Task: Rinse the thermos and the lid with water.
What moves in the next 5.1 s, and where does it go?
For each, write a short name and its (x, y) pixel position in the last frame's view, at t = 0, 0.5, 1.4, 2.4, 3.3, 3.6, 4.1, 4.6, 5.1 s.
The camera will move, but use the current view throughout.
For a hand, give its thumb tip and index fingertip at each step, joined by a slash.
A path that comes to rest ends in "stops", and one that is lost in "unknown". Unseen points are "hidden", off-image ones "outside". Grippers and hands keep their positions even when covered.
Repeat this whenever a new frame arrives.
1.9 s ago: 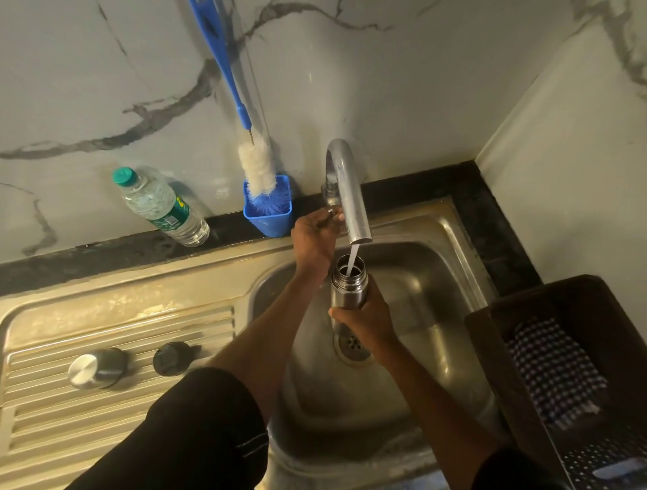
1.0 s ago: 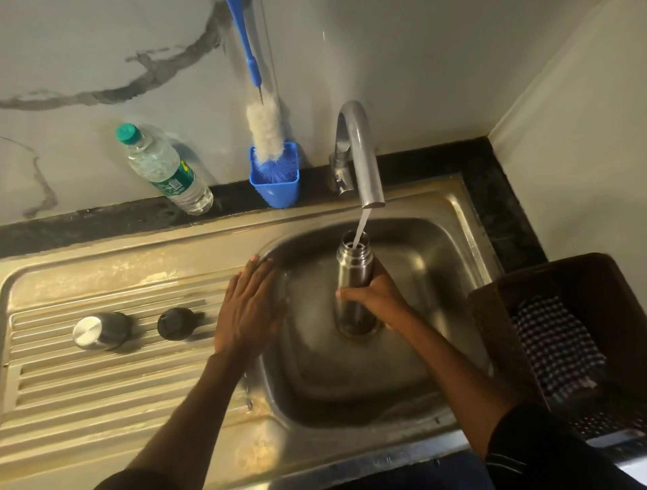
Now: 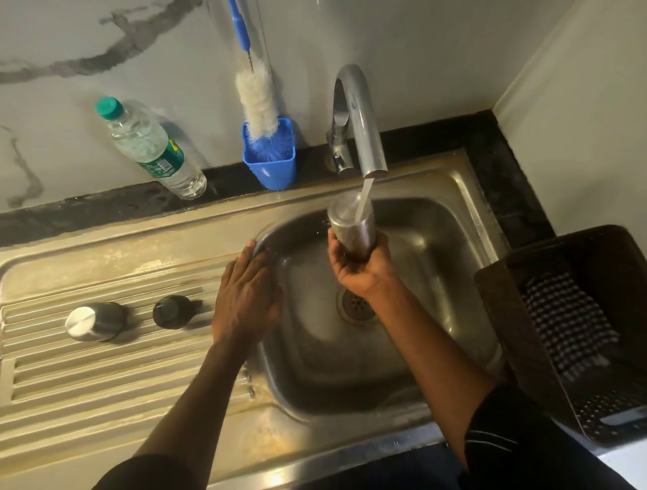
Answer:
stainless steel thermos: (353, 225) (361, 300) (361, 266) (347, 257) (355, 243) (346, 227) (361, 299) (368, 217) (358, 225)
left hand: (279, 287)/(273, 261) (282, 285)/(277, 267) (281, 287)/(274, 262) (272, 284)/(248, 238) stops
right hand: (363, 220)/(329, 230) (349, 285)/(358, 281) (343, 284)/(357, 241) (342, 283)/(347, 238) (370, 232)/(338, 239) (355, 224)/(327, 238) (349, 269)/(341, 286) (383, 214)/(352, 220) (362, 224)/(331, 229)

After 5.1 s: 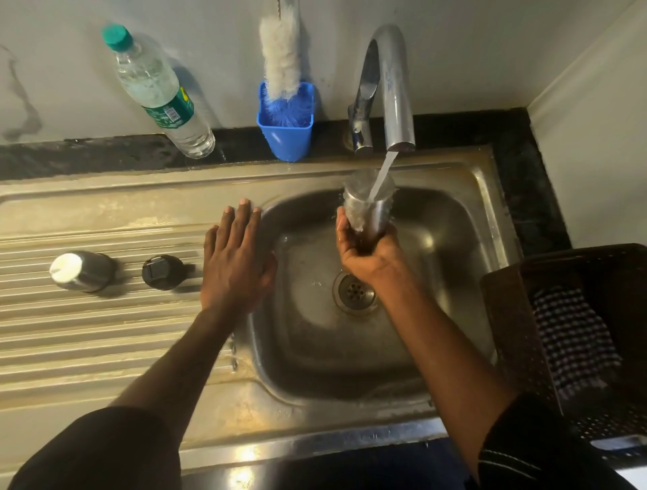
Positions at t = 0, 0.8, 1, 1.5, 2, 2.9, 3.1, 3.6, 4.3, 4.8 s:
stainless steel thermos: (368, 209) (364, 273) (358, 266) (354, 236) (355, 251) (366, 214) (353, 216) (346, 260) (358, 221) (382, 197)
right hand: (372, 209)/(339, 209) (349, 273)/(367, 250) (342, 278)/(366, 240) (340, 263)/(361, 222) (345, 266)/(361, 219) (380, 212)/(347, 215) (369, 213)/(338, 222) (345, 227)/(335, 241) (393, 194)/(364, 195) (392, 201)/(356, 197)

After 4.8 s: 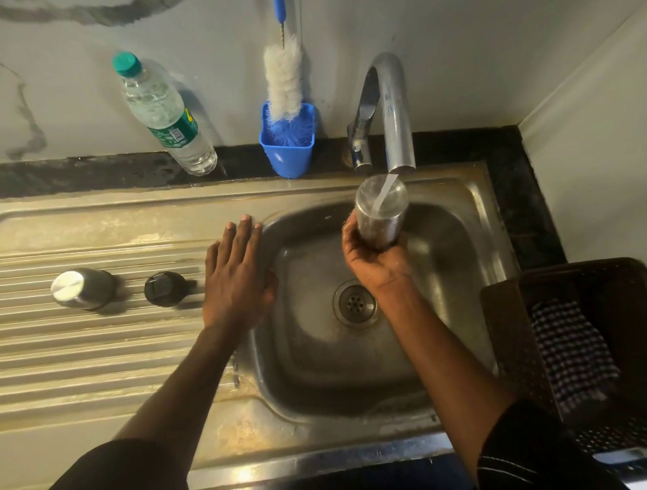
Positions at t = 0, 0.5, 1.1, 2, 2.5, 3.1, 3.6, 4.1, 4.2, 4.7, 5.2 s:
stainless steel thermos: (381, 212) (338, 224) (350, 219) (351, 286) (372, 300) (361, 246) (361, 249) (348, 241) (349, 225) (386, 207) (362, 275)
left hand: (271, 271)/(253, 222) (270, 271)/(253, 222) (272, 271)/(253, 222) (275, 274)/(255, 222) (275, 274)/(254, 222) (275, 273)/(254, 223) (274, 273)/(254, 224) (273, 273)/(253, 224) (273, 274)/(252, 224) (275, 275)/(254, 224) (285, 245)/(283, 220)
right hand: (391, 217)/(356, 212) (375, 216)/(342, 228) (372, 218)/(335, 225) (331, 295)/(356, 255) (351, 292)/(374, 266) (342, 274)/(363, 236) (343, 272)/(363, 234) (368, 237)/(340, 239) (359, 233)/(330, 229) (389, 213)/(358, 205) (346, 267)/(370, 244)

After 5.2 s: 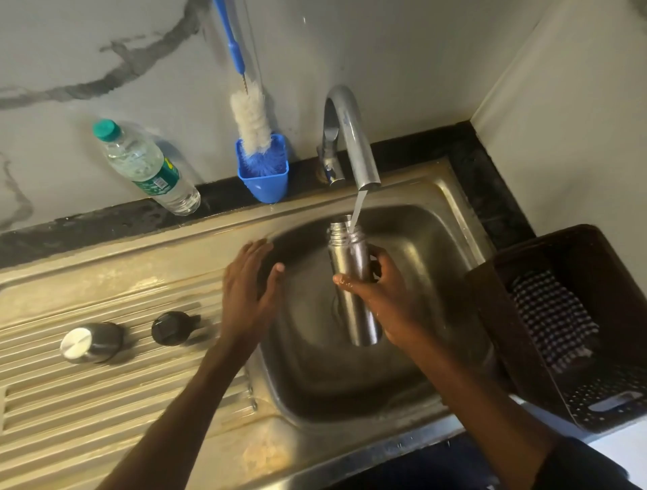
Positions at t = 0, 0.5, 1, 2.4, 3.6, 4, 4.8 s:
stainless steel thermos: (354, 281) (349, 214) (355, 263) (375, 287) (327, 320) (71, 384) outside
left hand: (278, 266)/(272, 243) (269, 222)/(290, 223) (304, 158)/(320, 162) (340, 338)/(311, 278) (229, 410)/(230, 396) (28, 473)/(17, 448) (5, 465)/(12, 445)
right hand: (338, 276)/(357, 252) (368, 209)/(340, 208) (343, 229)/(350, 235) (336, 337)/(385, 269) (287, 371)/(331, 313) outside/(42, 380) outside

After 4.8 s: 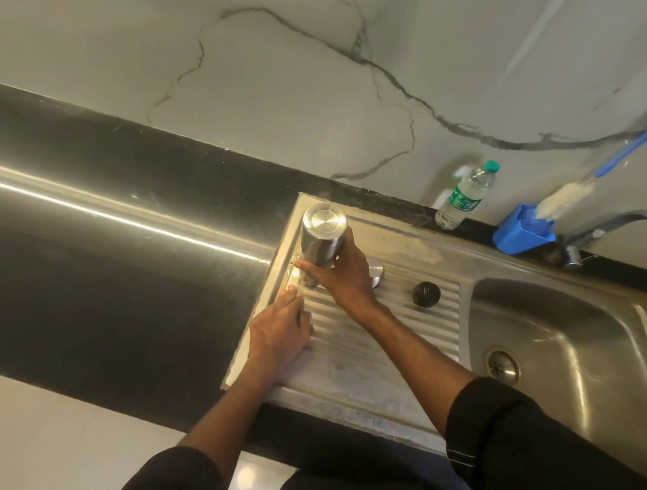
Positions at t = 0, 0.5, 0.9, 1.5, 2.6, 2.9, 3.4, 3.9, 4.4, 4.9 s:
stainless steel thermos: (320, 243) (320, 243) (319, 266) stops
steel cup-shaped thermos lid: (374, 274) (374, 274) (362, 276) (401, 293) (583, 319) (550, 313) (546, 313) (534, 314) (540, 310) (524, 321)
left hand: (301, 315)/(301, 306) (301, 314)/(302, 301) (303, 312)/(302, 296) (340, 334)/(341, 319) (604, 278)/(593, 260) (579, 264)/(570, 267) (587, 263)/(579, 252) (488, 304)/(477, 271) stops
right hand: (295, 263)/(330, 230) (300, 274)/(333, 234) (355, 295)/(357, 256) (419, 279)/(406, 286) (618, 317)/(588, 314) (580, 308)/(543, 307) (568, 307)/(539, 303) (555, 306)/(536, 307) (558, 307)/(540, 303) (541, 312)/(533, 314)

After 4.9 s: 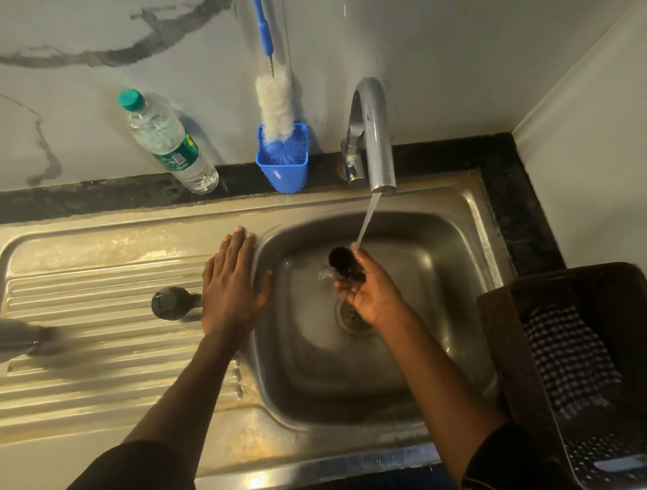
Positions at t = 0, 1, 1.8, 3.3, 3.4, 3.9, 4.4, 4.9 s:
steel cup-shaped thermos lid: (345, 263) (351, 254) (355, 249) (345, 260) (355, 257) (343, 244) (346, 242) (356, 256)
right hand: (344, 253)/(348, 253) (368, 239)/(344, 244) (366, 234)/(336, 249) (354, 241)/(328, 257) (361, 243)/(334, 255) (333, 256)/(338, 227) (357, 237)/(330, 250) (361, 241)/(339, 258)

